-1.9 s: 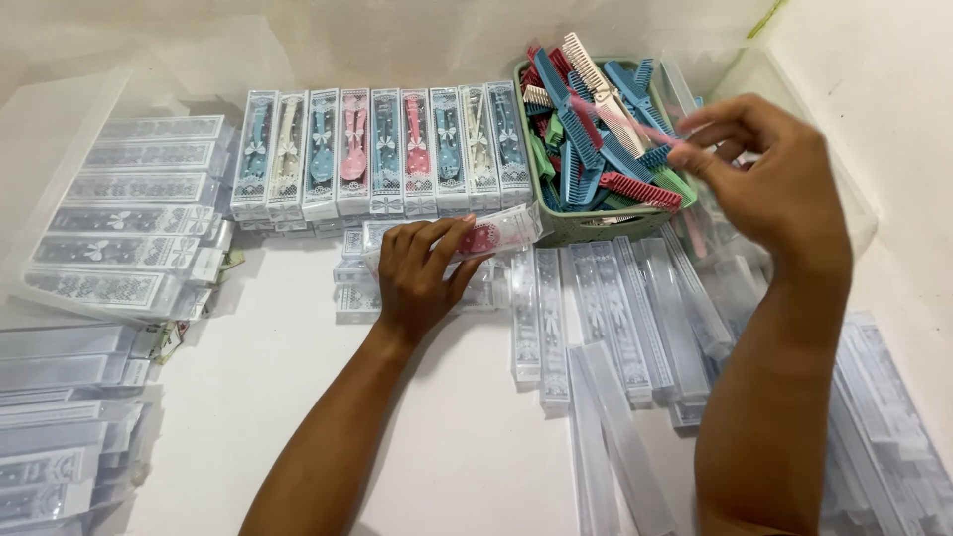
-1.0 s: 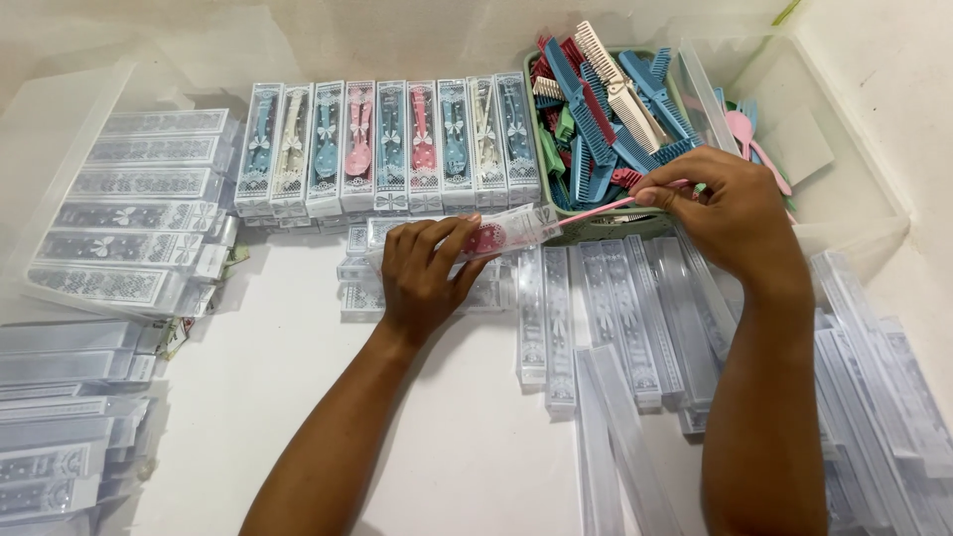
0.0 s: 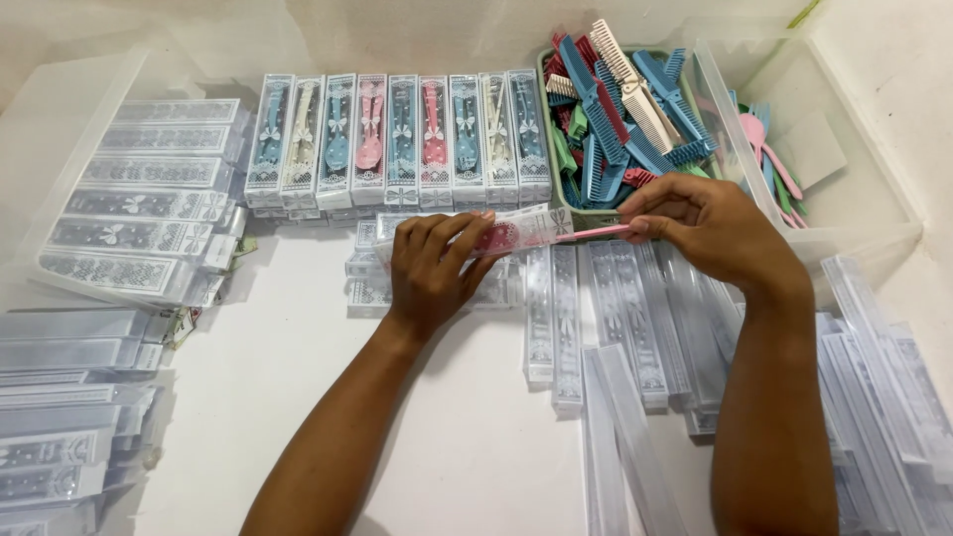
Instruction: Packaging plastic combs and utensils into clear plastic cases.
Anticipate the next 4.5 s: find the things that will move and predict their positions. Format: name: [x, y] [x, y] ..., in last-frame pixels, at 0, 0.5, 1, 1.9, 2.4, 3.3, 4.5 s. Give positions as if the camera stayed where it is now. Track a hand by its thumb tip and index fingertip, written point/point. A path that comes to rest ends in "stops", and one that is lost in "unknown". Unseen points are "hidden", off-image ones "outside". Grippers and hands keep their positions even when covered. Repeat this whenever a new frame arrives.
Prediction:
clear patterned case with pink utensils: [479, 235] [481, 235] [481, 234] [475, 232] [480, 234] [474, 238] [526, 115]
left hand: [502, 248]/[486, 215] [502, 248]/[485, 213] [501, 246]/[484, 211] [496, 242]/[478, 207] [501, 248]/[478, 207] [503, 250]/[487, 220] [526, 182]/[528, 159]
right hand: [636, 220]/[627, 209] [583, 226]/[587, 204] [591, 210]/[581, 186] [590, 208]/[579, 164] [574, 232]/[576, 181] [564, 233]/[567, 214] [618, 176]/[611, 158]

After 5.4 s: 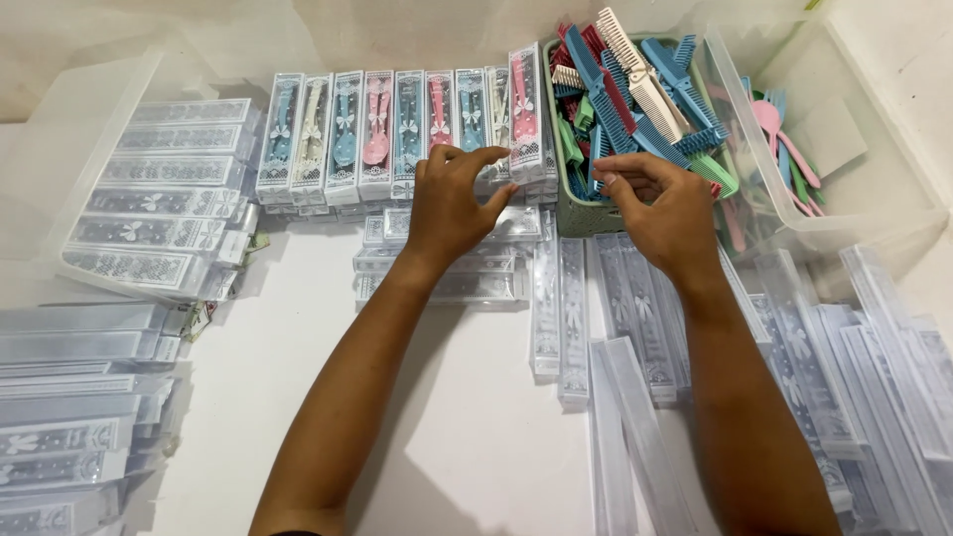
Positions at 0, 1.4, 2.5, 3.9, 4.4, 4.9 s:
pink plastic spoon: [783, 141] [783, 141] [783, 141] [783, 141] [783, 141] [790, 102]
left hand: [516, 193]/[506, 154] [496, 253]/[499, 210] [498, 240]/[499, 237] [507, 234]/[495, 203] [512, 239]/[506, 212] [507, 233]/[492, 206]
right hand: [608, 176]/[600, 162] [604, 182]/[596, 168] [563, 228]/[551, 192] [563, 230]/[558, 208] [535, 222]/[562, 207] [668, 127]/[679, 113]

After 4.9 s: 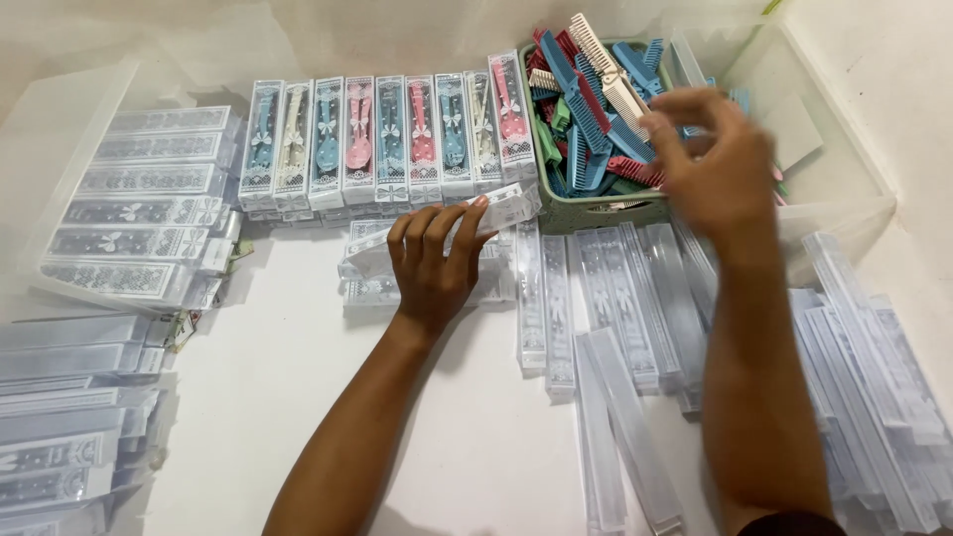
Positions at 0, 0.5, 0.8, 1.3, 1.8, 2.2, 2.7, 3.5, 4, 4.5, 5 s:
clear patterned plastic case: [444, 229] [450, 229] [450, 229] [457, 234] [456, 229] [456, 232] [457, 230] [467, 232] [464, 231] stops
pink plastic spoon: [756, 93] [764, 59] [768, 42] [644, 168] [563, 194] [490, 223] [475, 225] [487, 226] [482, 229] [474, 223] [471, 223]
pink plastic fork: hidden hidden hidden hidden hidden hidden hidden [741, 121] [823, 65] [639, 164] [631, 168]
left hand: [493, 228]/[479, 201] [497, 231]/[483, 202] [500, 233]/[486, 203] [500, 239]/[477, 202] [499, 236]/[478, 200] [501, 237]/[486, 203] [499, 235]/[479, 203] [509, 242]/[495, 207] [509, 242]/[495, 206] [500, 237]/[480, 203] [500, 237]/[480, 202]
right hand: [646, 121]/[657, 107] [721, 140]/[713, 102] [768, 49]/[755, 36] [697, 115]/[726, 106] [627, 154]/[649, 146] [552, 210]/[546, 209] [782, 50]/[750, 60] [731, 127]/[739, 112] [856, 36]/[830, 89] [665, 128]/[662, 121] [666, 130]/[663, 130]

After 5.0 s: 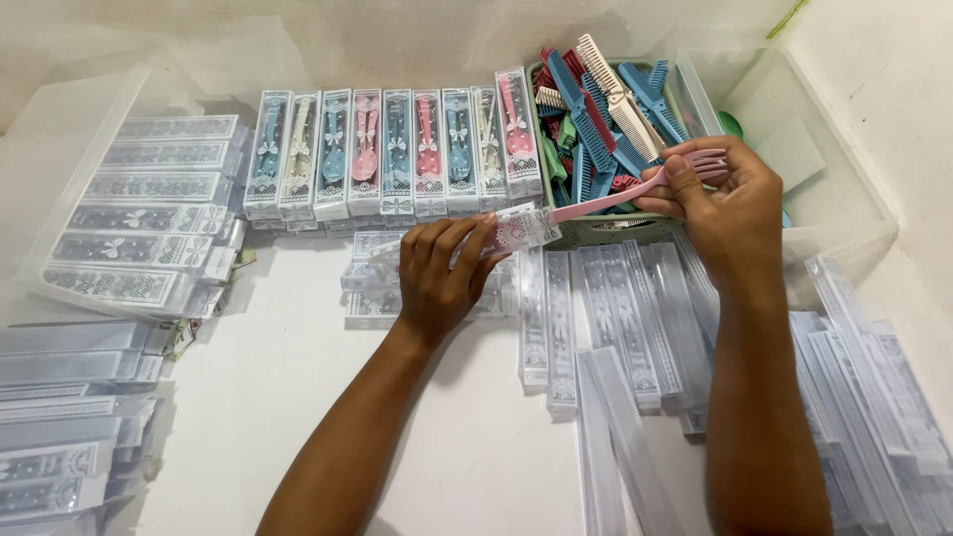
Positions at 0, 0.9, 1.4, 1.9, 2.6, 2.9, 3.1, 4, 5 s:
clear patterned plastic case: [466, 243] [467, 245] [463, 242] [470, 244] [493, 239] [493, 238] [493, 237] [489, 236] [484, 230]
pink plastic fork: [637, 189] [497, 237] hidden hidden hidden hidden hidden hidden hidden
pink chopstick: hidden hidden hidden hidden hidden hidden [754, 134] [657, 167] [660, 168]
left hand: [506, 253]/[488, 218] [509, 252]/[493, 218] [505, 249]/[490, 217] [514, 252]/[501, 221] [504, 243]/[491, 213] [504, 242]/[491, 213] [503, 242]/[490, 213] [499, 238]/[483, 208] [492, 235]/[473, 204]
right hand: [673, 153]/[670, 152] [565, 220]/[558, 213] [554, 226]/[543, 230] [541, 226]/[525, 233] [775, 84]/[764, 83] [736, 173]/[730, 141] [738, 164]/[745, 134] [706, 132]/[746, 103] [715, 135]/[752, 114]

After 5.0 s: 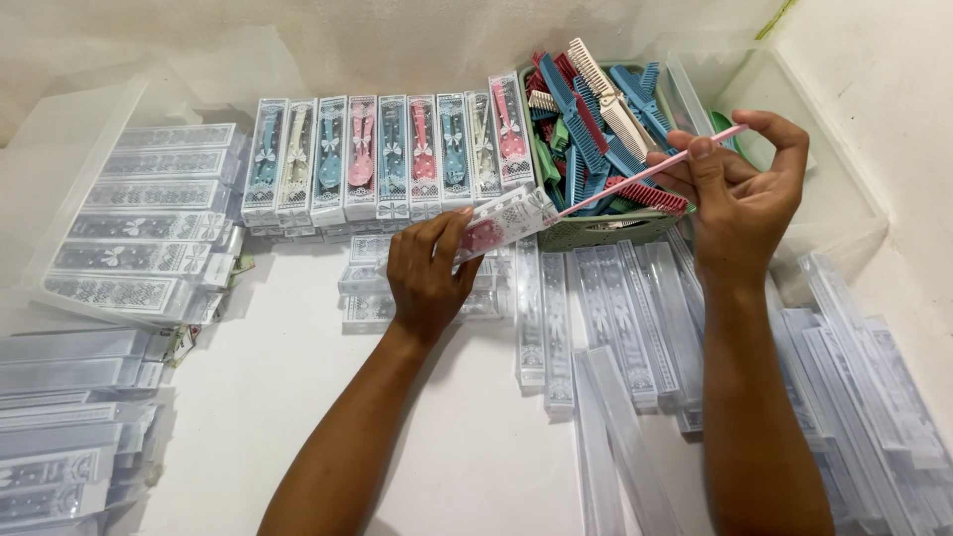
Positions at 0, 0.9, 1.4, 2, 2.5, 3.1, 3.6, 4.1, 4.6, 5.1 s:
pink chopstick: [649, 171] [594, 198] [520, 235] hidden hidden hidden hidden hidden hidden hidden
left hand: [485, 240]/[465, 210] [493, 244]/[474, 212] [495, 245]/[476, 213] [489, 243]/[476, 214] [494, 248]/[485, 217] stops
right hand: [702, 138]/[738, 117] [634, 171]/[662, 145] [578, 228]/[571, 207] [569, 224]/[540, 224] [548, 233]/[550, 249] [731, 144]/[723, 142] [723, 169]/[727, 145] [728, 167]/[734, 157] [734, 90]/[721, 113] [698, 183]/[696, 184]

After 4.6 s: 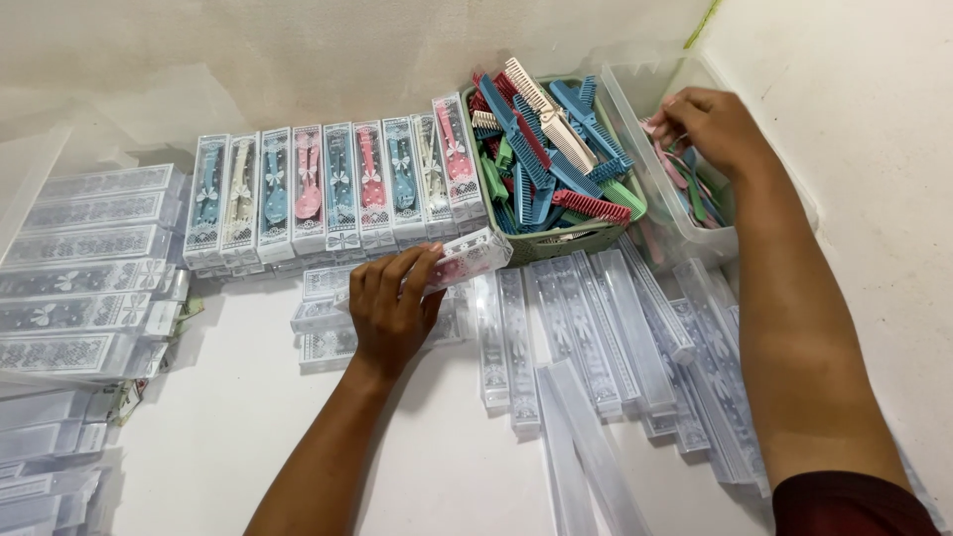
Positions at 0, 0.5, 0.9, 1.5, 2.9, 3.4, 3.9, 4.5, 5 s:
pink chopstick: hidden hidden hidden hidden hidden hidden [682, 147] [648, 109] [584, 211]
right hand: [667, 100]/[659, 122] [646, 189]/[646, 189] [640, 175]/[634, 164] [663, 155]/[673, 165] [652, 136]/[647, 128] [707, 221]/[712, 212] [678, 141]/[673, 149] [661, 113]/[668, 102] [604, 202]/[606, 193]

